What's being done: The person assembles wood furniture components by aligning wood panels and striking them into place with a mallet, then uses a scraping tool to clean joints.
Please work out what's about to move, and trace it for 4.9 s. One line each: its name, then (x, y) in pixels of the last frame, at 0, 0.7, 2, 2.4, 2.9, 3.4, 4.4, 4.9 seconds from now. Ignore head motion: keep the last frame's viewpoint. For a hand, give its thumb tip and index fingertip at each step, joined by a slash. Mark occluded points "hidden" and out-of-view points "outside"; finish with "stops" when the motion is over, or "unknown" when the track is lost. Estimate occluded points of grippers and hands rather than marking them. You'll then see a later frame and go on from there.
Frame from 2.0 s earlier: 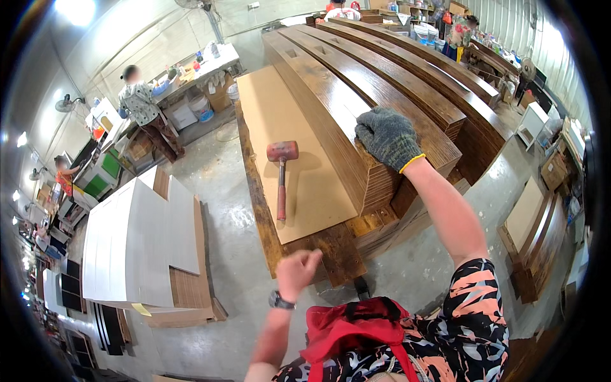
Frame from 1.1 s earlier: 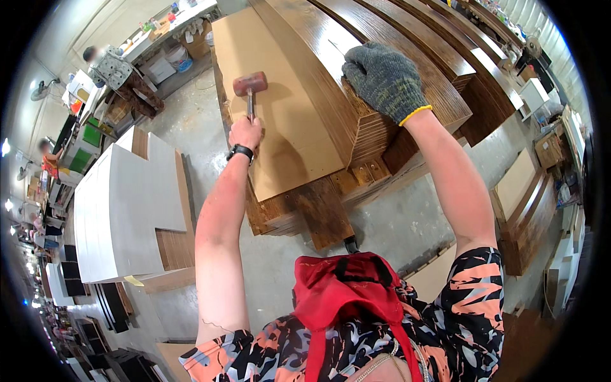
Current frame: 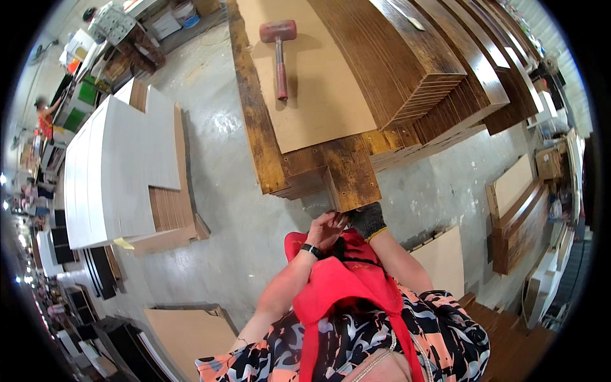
stack of narrow brown wood boards: (349, 177) (356, 178) (351, 169) (342, 162) (328, 158) (330, 157) (334, 155) (340, 154)
left hand: (333, 214)/(329, 219) (345, 214)/(350, 204) (337, 201)/(339, 190) (325, 188)/(332, 181) (319, 196)/(328, 186) (324, 198)/(328, 183) (323, 186)/(329, 177) (324, 182)/(334, 176)
right hand: (359, 199)/(354, 194) (345, 209)/(339, 203) (345, 203)/(342, 199) (333, 189)/(330, 186) (323, 188)/(323, 183) (316, 194)/(314, 187) (318, 186)/(319, 183) (322, 188)/(323, 184)

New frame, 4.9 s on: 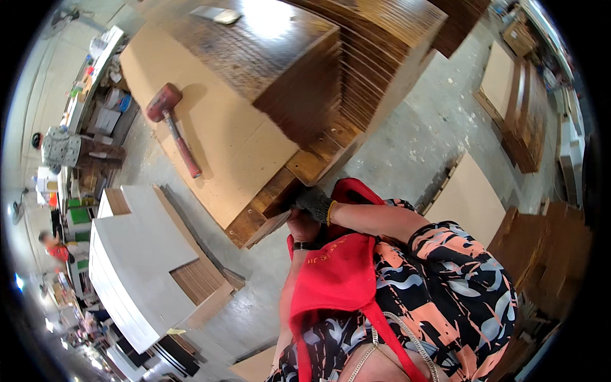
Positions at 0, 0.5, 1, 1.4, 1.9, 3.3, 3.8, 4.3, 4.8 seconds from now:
red rubber mallet: (170, 120) (170, 120) (170, 120) (170, 120) (170, 120) (170, 120) (170, 120) (168, 125) (153, 104)
flat metal scraper blade: (216, 14) (216, 14) (216, 14) (216, 14) (216, 14) (206, 56) (206, 123) hidden hidden
stack of narrow brown wood boards: (278, 192) (277, 204) (277, 203) (274, 195) stops
left hand: (296, 206)/(303, 194) (293, 201)/(304, 193) (294, 198)/(301, 190) (309, 210)/(316, 204) (320, 225)/(330, 221) (317, 234)/(318, 236) (287, 250)/(289, 246) (256, 256)/(256, 255) (210, 229)/(212, 229)
right hand: (299, 210)/(298, 205) (297, 207)/(298, 204) (293, 203)/(295, 200) (305, 213)/(306, 210) (319, 234)/(322, 231) (240, 59)/(218, 35) (226, 111)/(199, 85) (206, 140)/(223, 126) (193, 117)/(197, 112)

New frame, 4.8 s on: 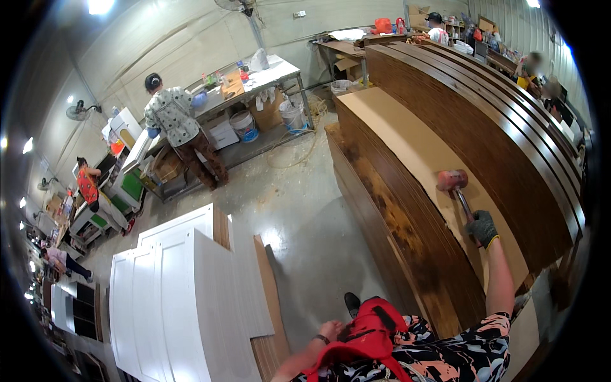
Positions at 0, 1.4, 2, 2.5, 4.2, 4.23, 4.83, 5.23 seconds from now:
red rubber mallet: (460, 195) (372, 101) (361, 85) (380, 95) (335, 94) (335, 94) (338, 98) (337, 102)
stack of narrow brown wood boards: (519, 298) (519, 298) (519, 298) (519, 298) (367, 104) stops
left hand: (338, 321)/(342, 322) (262, 182)/(263, 184) (287, 130)/(288, 132) (331, 109)/(333, 112) (367, 98)/(371, 101) (368, 98)/(372, 101) (370, 99)/(373, 104) (370, 99)/(376, 104)
right hand: (468, 226)/(471, 223) (369, 126)/(374, 132) (363, 105)/(363, 112) (372, 116)/(374, 123) (336, 102)/(334, 108) (336, 103)/(335, 109) (340, 108)/(339, 113) (340, 110)/(340, 117)

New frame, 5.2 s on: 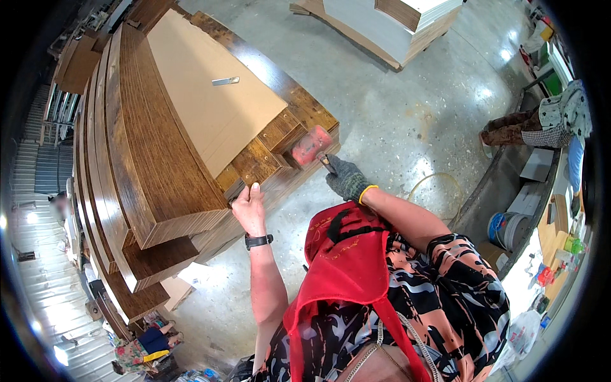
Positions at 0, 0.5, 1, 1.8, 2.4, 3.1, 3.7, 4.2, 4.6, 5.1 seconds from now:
red rubber mallet: (322, 157) (317, 164) (322, 165) (325, 165) (325, 168) (336, 165) (344, 110) (349, 108) (353, 112) (341, 108)
right hand: (330, 177)/(325, 158) (328, 179)/(323, 163) (331, 179)/(325, 167) (327, 180)/(323, 166) (329, 183)/(326, 172) (344, 177)/(339, 173) (349, 120)/(346, 113) (350, 120)/(346, 112) (351, 120)/(350, 114) (341, 121)/(341, 108)

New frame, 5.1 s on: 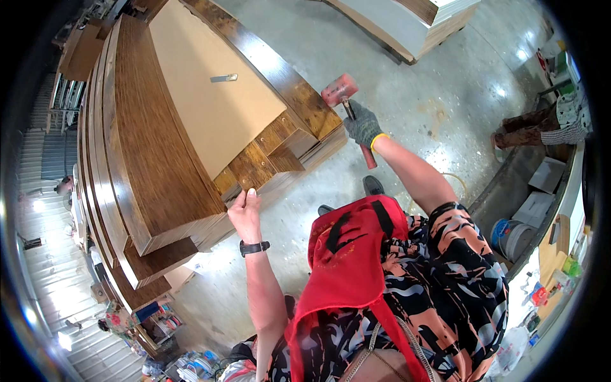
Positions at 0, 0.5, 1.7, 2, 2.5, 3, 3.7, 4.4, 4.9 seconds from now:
red rubber mallet: (347, 107) (342, 147) (319, 170) (319, 169) (323, 172) (321, 170) (326, 171) (328, 171) (323, 169)
right hand: (347, 121)/(347, 107) (348, 175)/(347, 147) (330, 192)/(323, 167) (328, 191)/(321, 167) (327, 190)/(325, 171) (329, 191)/(325, 169) (330, 186)/(328, 174) (331, 184)/(328, 171) (327, 187)/(325, 168)

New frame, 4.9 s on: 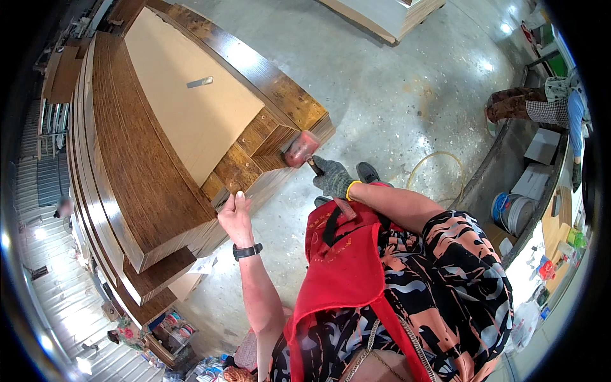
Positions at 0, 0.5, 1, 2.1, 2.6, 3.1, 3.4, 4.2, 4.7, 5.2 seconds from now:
red rubber mallet: (311, 162) (311, 166) (319, 164) (323, 201) (305, 215) (291, 215) (279, 215) (269, 201) (271, 200) (274, 205)
left hand: (240, 194)/(237, 194) (240, 193)/(243, 196) (242, 192)/(244, 201) (268, 224)/(271, 220) (269, 232)/(271, 228) (268, 236)/(271, 232) (269, 239)/(272, 236) stops
right hand: (318, 181)/(313, 161) (319, 183)/(314, 163) (326, 183)/(320, 162) (335, 212)/(330, 205) (318, 222)/(315, 214) (307, 230)/(295, 216) (295, 223)/(279, 210) (280, 213)/(270, 197) (283, 213)/(271, 198) (287, 216)/(274, 203)

